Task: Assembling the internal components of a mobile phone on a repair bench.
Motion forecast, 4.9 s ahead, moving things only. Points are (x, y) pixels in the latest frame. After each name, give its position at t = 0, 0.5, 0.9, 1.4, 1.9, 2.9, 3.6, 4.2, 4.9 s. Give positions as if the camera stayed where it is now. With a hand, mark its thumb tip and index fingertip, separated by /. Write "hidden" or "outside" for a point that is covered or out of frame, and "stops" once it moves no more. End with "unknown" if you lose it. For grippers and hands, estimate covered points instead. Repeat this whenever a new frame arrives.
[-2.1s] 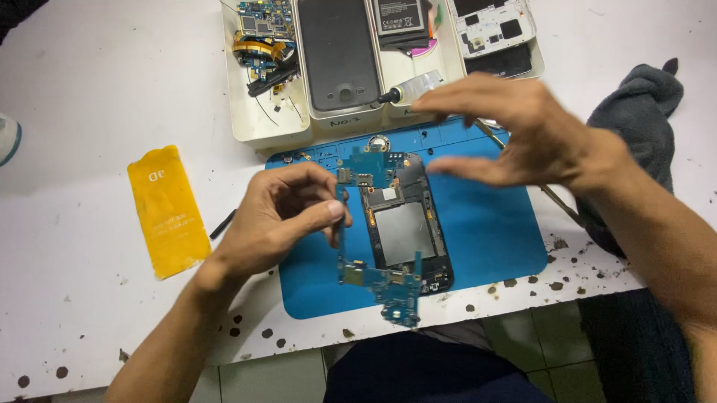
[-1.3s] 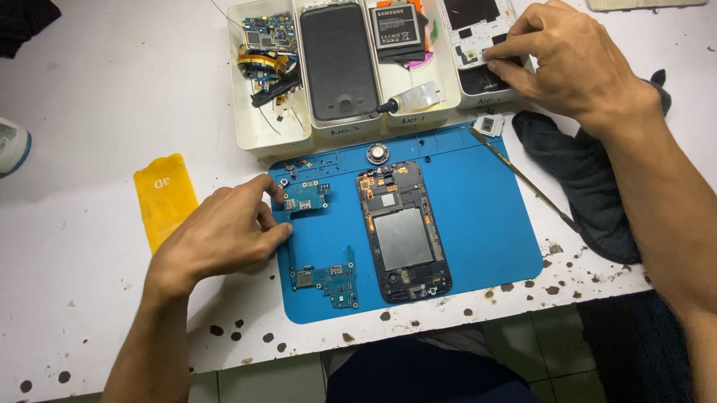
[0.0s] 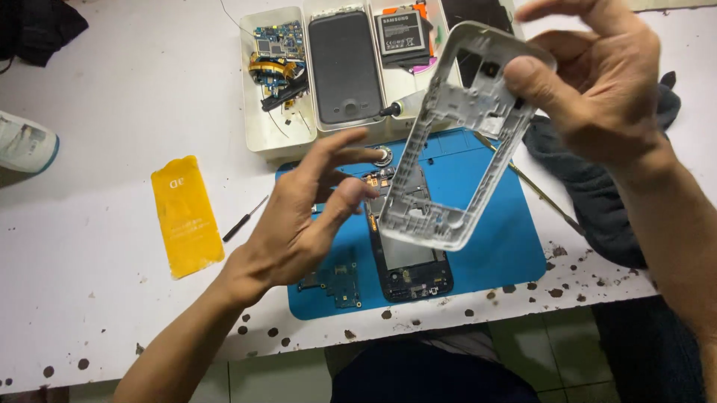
white plastic phone midframe: (465, 137) (421, 233) (408, 236) (404, 233) (403, 231) (407, 238) (414, 238) (398, 211) (500, 35)
left hand: (360, 183)/(368, 131) (366, 203)/(373, 155) (349, 201)/(348, 174) (368, 224)/(358, 181) (353, 205)/(357, 174) (339, 207)/(361, 193) (378, 232)/(403, 199) (358, 216)/(360, 197) (298, 158)/(297, 141)
right hand: (507, 65)/(522, 21) (421, 167)/(406, 153) (405, 177)/(394, 163) (394, 177)/(389, 162) (408, 162)/(397, 154) (407, 167)/(398, 161) (427, 164)/(417, 146) (431, 177)/(397, 135) (511, 49)/(514, 40)

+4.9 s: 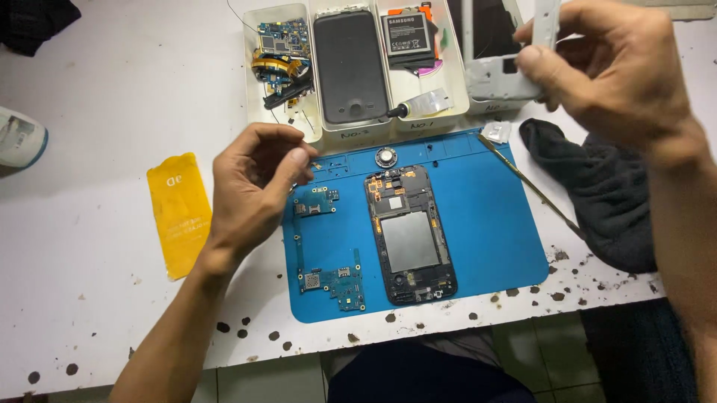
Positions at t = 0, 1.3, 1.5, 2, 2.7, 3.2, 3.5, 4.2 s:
white plastic phone midframe: (510, 39) (493, 45) stops
small camera module: (290, 185) (290, 185) (290, 185) (297, 180) hidden hidden hidden (389, 182)
left hand: (306, 156)/(305, 139) (309, 216)/(312, 175) (272, 181)/(276, 165) (300, 193)/(298, 177) (398, 187)/(395, 182) (398, 189)/(398, 179) (395, 193)/(399, 176) (376, 219)/(383, 187)
right hand: (522, 54)/(525, 44) (461, 92)/(480, 60) (465, 123)/(468, 100) (454, 159)/(448, 136) (450, 163)/(448, 143) (450, 167)/(444, 147) (448, 168)/(442, 147) (417, 219)/(400, 179)

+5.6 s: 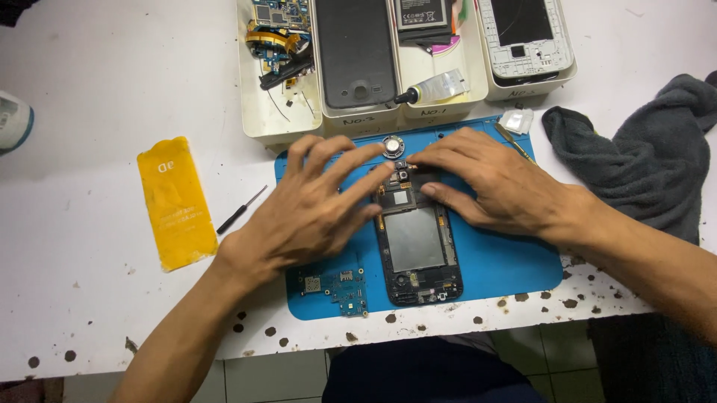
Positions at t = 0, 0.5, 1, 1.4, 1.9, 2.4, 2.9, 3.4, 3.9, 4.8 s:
blue C-shaped phone motherboard: (335, 285) (335, 285) (335, 286) (349, 293) (372, 328) (369, 303) (374, 270) (378, 263) (386, 237) (394, 240)
small camera module: (403, 175) (393, 177) (392, 175) (406, 183) (426, 189) (424, 195) (414, 211) (422, 218) (411, 236) (411, 234)
left hand: (379, 212)/(390, 165) (293, 236)/(287, 196) (302, 225)/(300, 194) (303, 241)/(302, 208) (344, 223)/(336, 223) (339, 175)/(342, 172) (311, 173)/(299, 160) (312, 171)/(299, 162) (300, 153)/(288, 148) (294, 179)/(286, 168)
right hand: (427, 193)/(410, 159) (406, 195)/(393, 169) (410, 175)/(410, 174) (418, 186)/(413, 177) (437, 191)/(414, 174) (433, 199)/(412, 185) (425, 216)/(407, 207) (425, 215)/(428, 221) (423, 252)/(408, 236) (417, 249)/(413, 227)

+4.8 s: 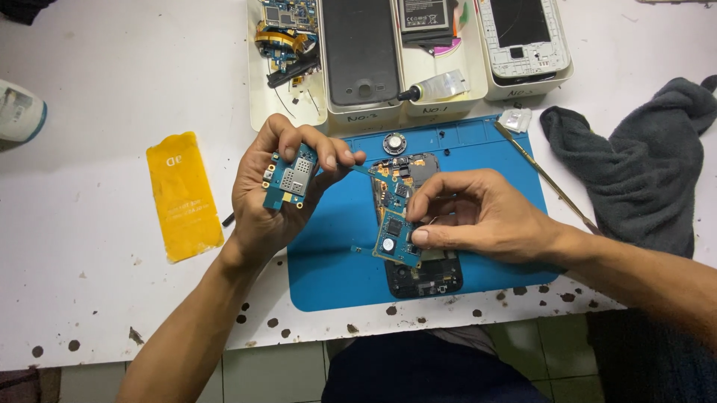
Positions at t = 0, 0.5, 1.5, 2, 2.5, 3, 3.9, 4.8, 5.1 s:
blue C-shaped phone motherboard: (395, 233) (396, 239) (396, 253) (396, 253) (398, 253) (400, 254) (414, 194) (409, 192) (409, 190)
left hand: (301, 169)/(293, 159) (306, 174)/(294, 168) (296, 190)/(294, 176) (306, 189)/(299, 183) (290, 211)/(301, 190) (287, 216)/(301, 192) (398, 216)/(408, 184) (393, 208)/(405, 178) (394, 211)/(407, 179)
right hand: (418, 241)/(414, 221) (418, 247)/(414, 215) (424, 259)/(412, 210) (420, 262)/(404, 213) (416, 259)/(403, 214) (420, 262)/(402, 218) (429, 212)/(436, 150) (422, 218)/(427, 164) (420, 220)/(422, 166)

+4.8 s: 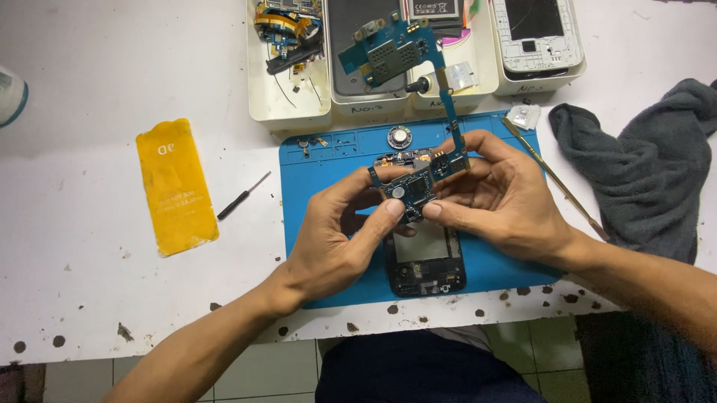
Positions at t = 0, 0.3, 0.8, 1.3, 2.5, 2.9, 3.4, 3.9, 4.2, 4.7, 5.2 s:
blue C-shaped phone motherboard: (418, 187) (418, 185) (412, 185) (408, 180) (405, 181) (402, 179) (402, 174) (405, 169) (411, 175) (410, 167) (406, 148)
left hand: (402, 203)/(415, 173) (403, 207)/(417, 173) (395, 203)/(414, 167) (394, 198)/(399, 166) (388, 188)/(396, 161) (388, 186)/(399, 159) (385, 182)/(391, 158) (391, 176)/(394, 159) (395, 180)/(400, 165) (397, 175)/(400, 153) (389, 156)/(395, 131)
right hand: (430, 215)/(436, 158) (427, 216)/(431, 160) (430, 220)/(430, 158) (432, 216)/(427, 166) (423, 195)/(412, 184) (418, 193)/(405, 177) (420, 190)/(394, 158) (420, 186)/(398, 152) (424, 187)/(418, 175) (429, 187)/(417, 160) (441, 182)/(456, 149)

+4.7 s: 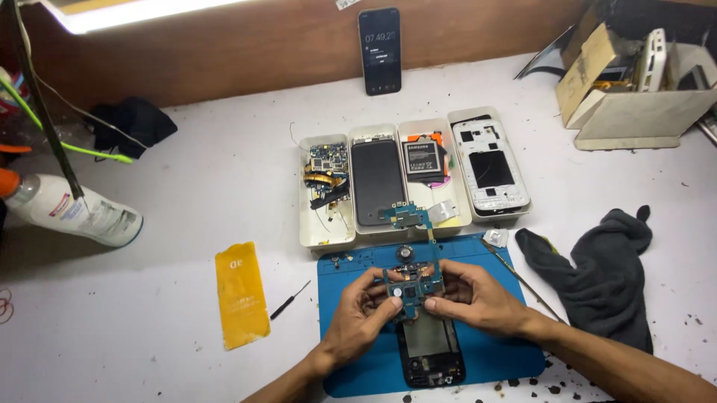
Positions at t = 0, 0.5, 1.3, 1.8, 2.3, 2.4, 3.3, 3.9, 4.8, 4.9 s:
blue C-shaped phone motherboard: (411, 291) (407, 279) (405, 271) (406, 278) stops
small camera module: hidden hidden (417, 285) (417, 296) (414, 298) (415, 298) (412, 299) stops
left hand: (401, 299)/(403, 283) (395, 289)/(399, 269) (395, 279)/(400, 253) (394, 289)/(400, 264) (396, 291)/(399, 266) (395, 292)/(399, 267) (397, 292)/(402, 266) (395, 292)/(400, 266) (397, 298)/(401, 267) (398, 299)/(402, 268)
right hand: (426, 305)/(416, 283) (435, 301)/(443, 276) (428, 288)/(423, 284) (421, 298)/(414, 300) (425, 301)/(415, 306) stops

